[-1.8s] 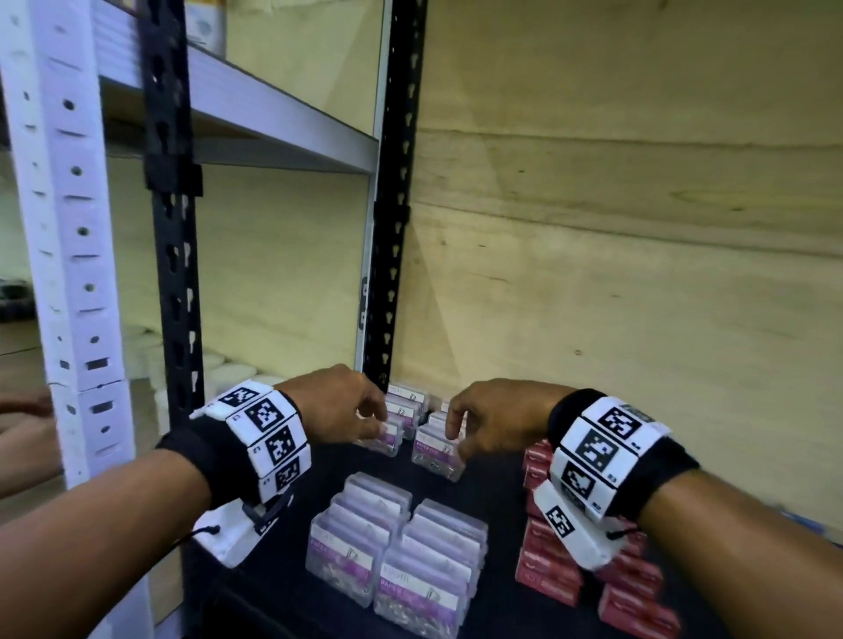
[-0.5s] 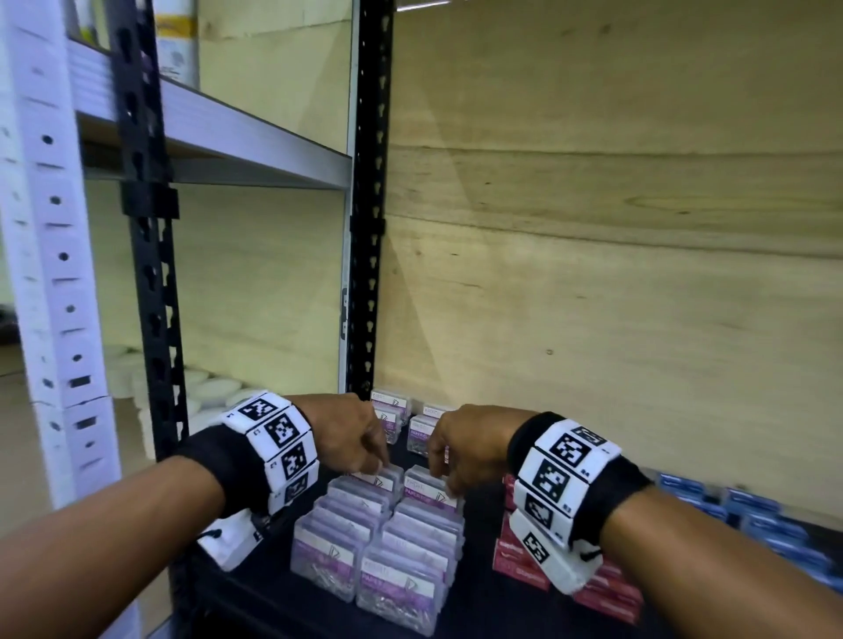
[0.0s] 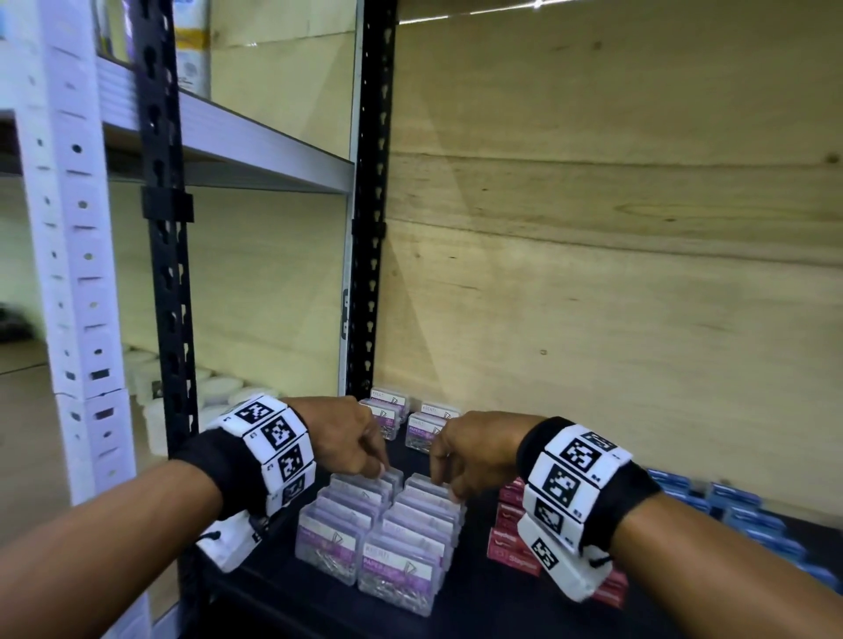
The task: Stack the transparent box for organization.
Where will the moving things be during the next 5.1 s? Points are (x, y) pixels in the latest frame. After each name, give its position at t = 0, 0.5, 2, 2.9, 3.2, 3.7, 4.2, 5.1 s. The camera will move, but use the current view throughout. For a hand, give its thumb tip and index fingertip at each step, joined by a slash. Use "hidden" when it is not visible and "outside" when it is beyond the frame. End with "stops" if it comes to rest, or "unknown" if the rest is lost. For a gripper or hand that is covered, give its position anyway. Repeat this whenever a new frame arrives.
clear paper clip box: (383, 419) (383, 419) (381, 428) (385, 459) stops
clear paper clip box: (423, 432) (423, 432) (431, 441) (438, 471) (439, 477) (439, 476) (445, 470) (445, 470)
clear paper clip box: (391, 401) (391, 401) (391, 401) (391, 401) (391, 401) (391, 401) (390, 405) (396, 432)
clear paper clip box: (440, 411) (440, 411) (440, 411) (440, 411) (440, 411) (440, 411) (437, 414) (441, 442)
left hand: (386, 472)/(393, 471) (390, 475)/(394, 476) (383, 408)/(393, 409) (387, 437)/(403, 444) (385, 442)/(402, 453) (387, 446)/(402, 458) (399, 390)/(403, 388) (396, 414)/(412, 416)
right hand: (449, 495)/(434, 482) (448, 500)/(434, 486) (437, 436)/(431, 425) (444, 476)/(437, 460) (447, 482)/(437, 469) (449, 484)/(438, 474) (442, 410)/(439, 399) (445, 437)/(432, 421)

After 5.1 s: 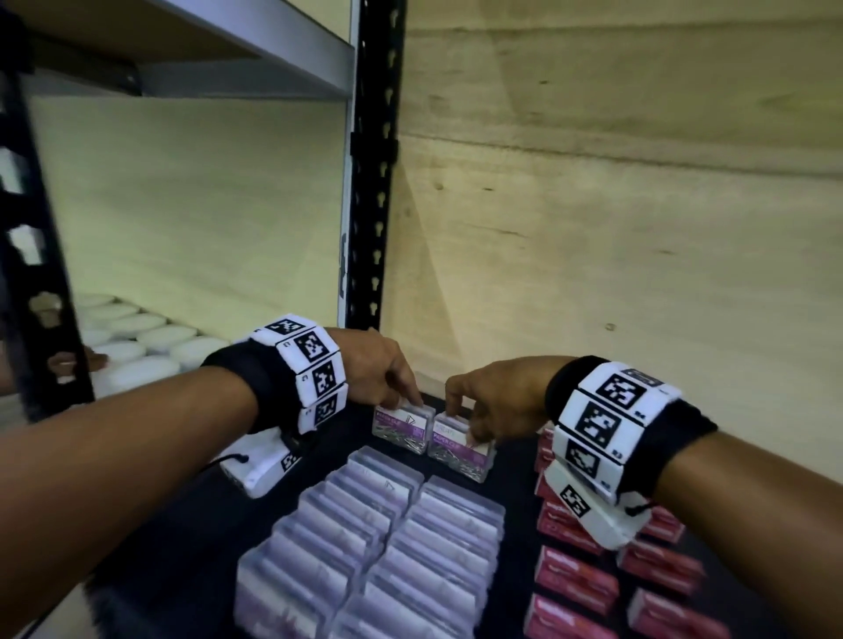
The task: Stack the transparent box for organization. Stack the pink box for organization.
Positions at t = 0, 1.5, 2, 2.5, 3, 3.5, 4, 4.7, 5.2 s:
clear paper clip box: (402, 426) (408, 462) (404, 462) stops
clear paper clip box: (461, 448) (475, 482) stops
pink staples box: (569, 622) (569, 622) (557, 623) outside outside outside outside outside outside
pink staples box: (676, 619) (676, 619) outside outside outside outside outside outside outside
pink staples box: (660, 567) (660, 567) (660, 567) (660, 567) (660, 567) (660, 567) (660, 567) (660, 567) (660, 613)
left hand: (401, 402)/(424, 404) (415, 461)/(425, 451) outside/(578, 584) outside outside outside outside (636, 594)/(639, 573) (552, 568)/(575, 550)
right hand: (467, 439)/(450, 413) (495, 495)/(459, 466) outside outside outside outside outside outside (717, 610)/(696, 575)

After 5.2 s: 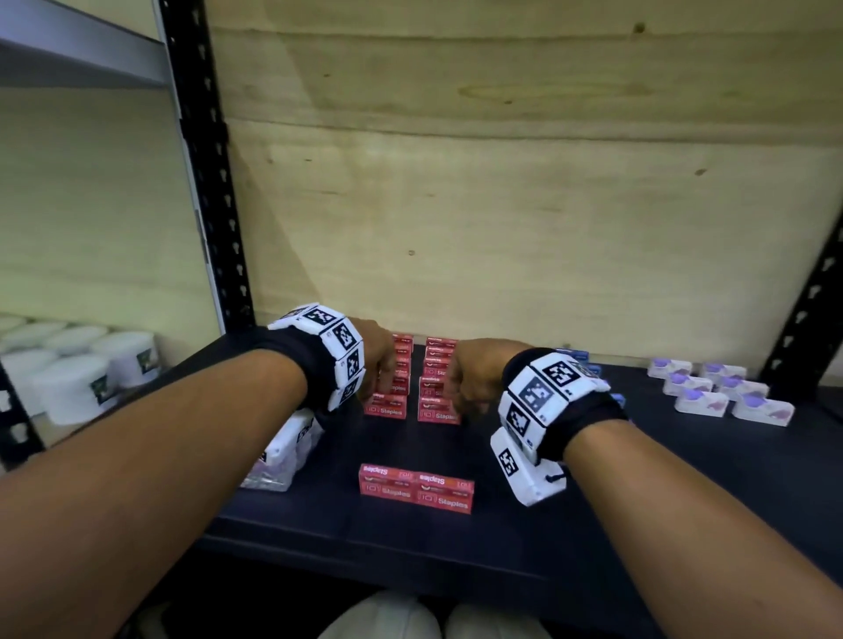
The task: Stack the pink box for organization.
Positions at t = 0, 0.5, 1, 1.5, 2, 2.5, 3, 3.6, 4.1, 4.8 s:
pink staples box: (386, 406) (380, 448) (376, 465) (384, 467) (400, 465) (391, 467) stops
pink staples box: (439, 411) (453, 452) (460, 474) (455, 474) (436, 469) stops
pink staples box: (395, 386) (395, 386) (395, 386) (395, 386) (395, 386) (395, 386) (391, 383) (393, 389) (379, 440) (381, 457)
pink staples box: (433, 389) (433, 389) (433, 389) (433, 389) (433, 389) (433, 389) (437, 388) (440, 392) (455, 451) (458, 464)
left hand: (364, 396)/(384, 387) (357, 434)/(374, 432) (347, 459)/(370, 450) (378, 509)/(387, 461) (389, 491)/(400, 456) (386, 445)/(400, 407) (381, 357)/(389, 349) (377, 377)/(387, 373) (360, 435)/(372, 428) (368, 505)/(387, 459)
right hand: (453, 392)/(452, 383) (472, 448)/(471, 440) (484, 482)/(477, 473) (458, 524)/(460, 480) (440, 511)/(444, 480) (436, 444)/(439, 418) (446, 379)/(447, 369) (456, 387)/(451, 383) (480, 445)/(473, 448) (462, 516)/(465, 472)

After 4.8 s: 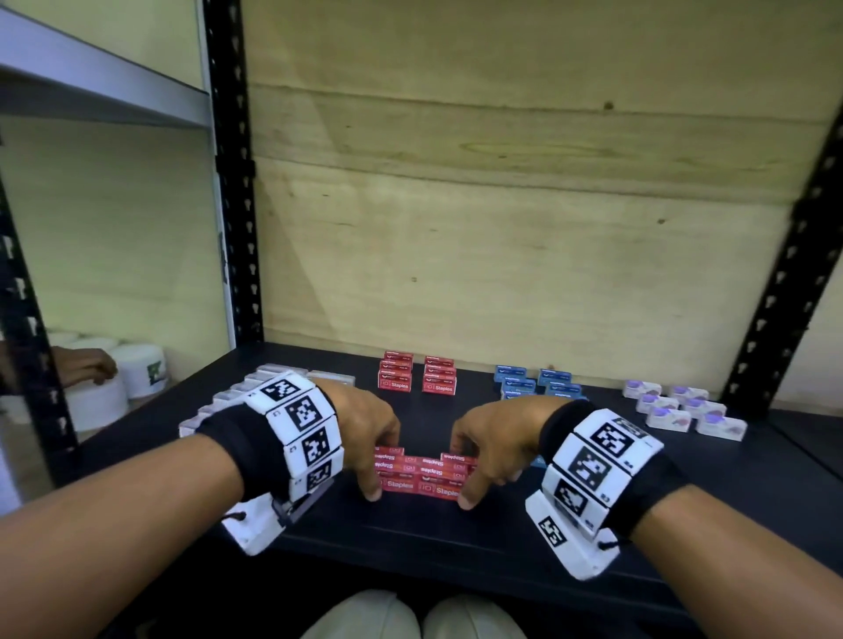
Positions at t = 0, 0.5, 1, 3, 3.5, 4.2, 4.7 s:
pink staples box: (389, 456) (406, 458) (405, 457) (398, 454) stops
pink staples box: (457, 462) (435, 462) (435, 460) (443, 462) stops
pink staples box: (394, 381) (394, 381) (394, 381) (389, 436) (392, 445) (407, 447) (406, 449)
pink staples box: (439, 385) (439, 385) (439, 385) (452, 442) (453, 450) (443, 452) (440, 453)
left hand: (380, 495)/(393, 459) (392, 496)/(408, 455) (393, 497)/(409, 456) (383, 424)/(389, 421) (382, 440)/(400, 437) (400, 497)/(409, 450) (402, 498)/(410, 452)
right hand: (462, 505)/(463, 470) (445, 507)/(436, 462) (440, 509)/(434, 462) (472, 433)/(470, 439) (474, 464)/(476, 456) (447, 509)/(455, 466) (444, 509)/(444, 466)

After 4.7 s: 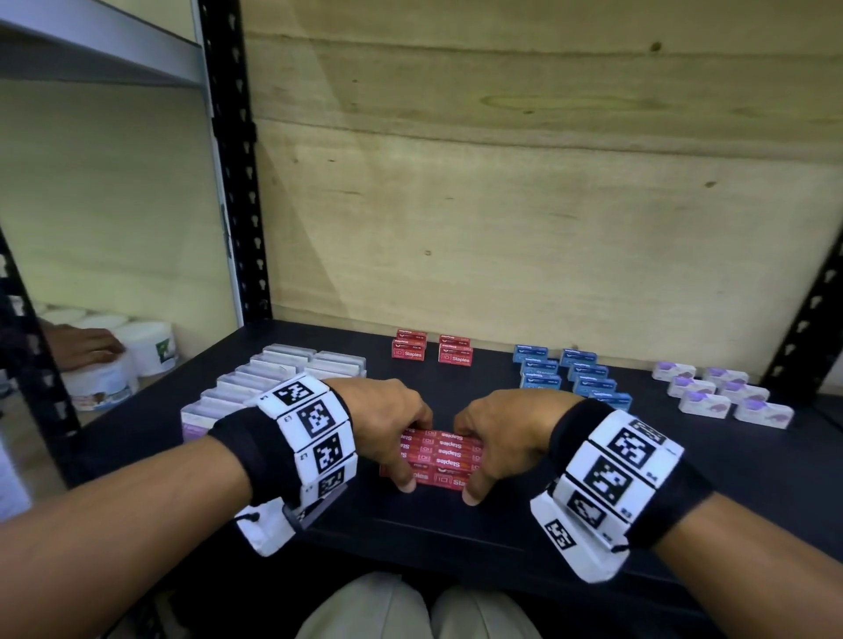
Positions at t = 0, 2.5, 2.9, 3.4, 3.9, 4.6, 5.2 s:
pink staples box: (408, 350) (411, 381) (406, 422) (402, 425) (412, 424) stops
pink staples box: (454, 356) (465, 385) (464, 430) stops
left hand: (416, 490)/(425, 440) (400, 372)/(398, 369) (393, 423)/(394, 418) (383, 412)/(403, 422) (398, 420)/(419, 424) (397, 414)/(422, 417) (404, 325)/(414, 318)
right hand: (462, 503)/(461, 455) (486, 378)/(485, 381) (491, 427)/(488, 434) (495, 436)/(474, 434) (483, 436)/(463, 435) (488, 431)/(454, 426) (480, 335)/(474, 328)

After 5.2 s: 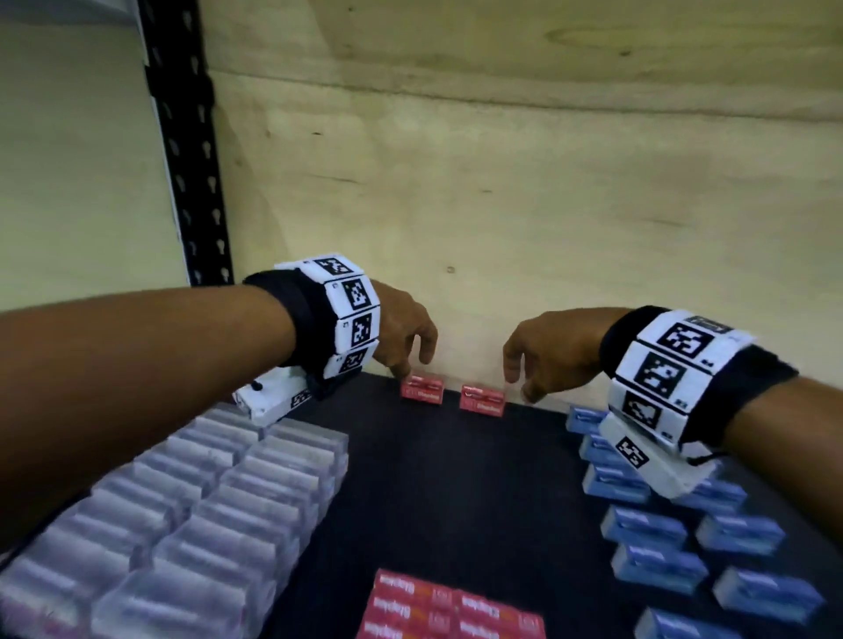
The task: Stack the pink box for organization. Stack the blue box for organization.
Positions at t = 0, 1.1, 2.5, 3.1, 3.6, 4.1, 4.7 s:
pink staples box: (421, 389) (415, 507) (419, 570) hidden hidden (425, 589) (425, 589)
pink staples box: (482, 401) (504, 534) (501, 593) (510, 610) stops
blue staples box: (685, 628) (685, 628) (685, 628) (685, 628) outside outside outside
left hand: (412, 375)/(426, 361) (389, 501)/(400, 494) (389, 557)/(436, 559) (654, 601)/(626, 538) outside/(679, 593) outside outside
right hand: (523, 397)/(513, 381) (531, 527)/(531, 515) (539, 612)/(496, 574) outside/(764, 581) outside outside outside

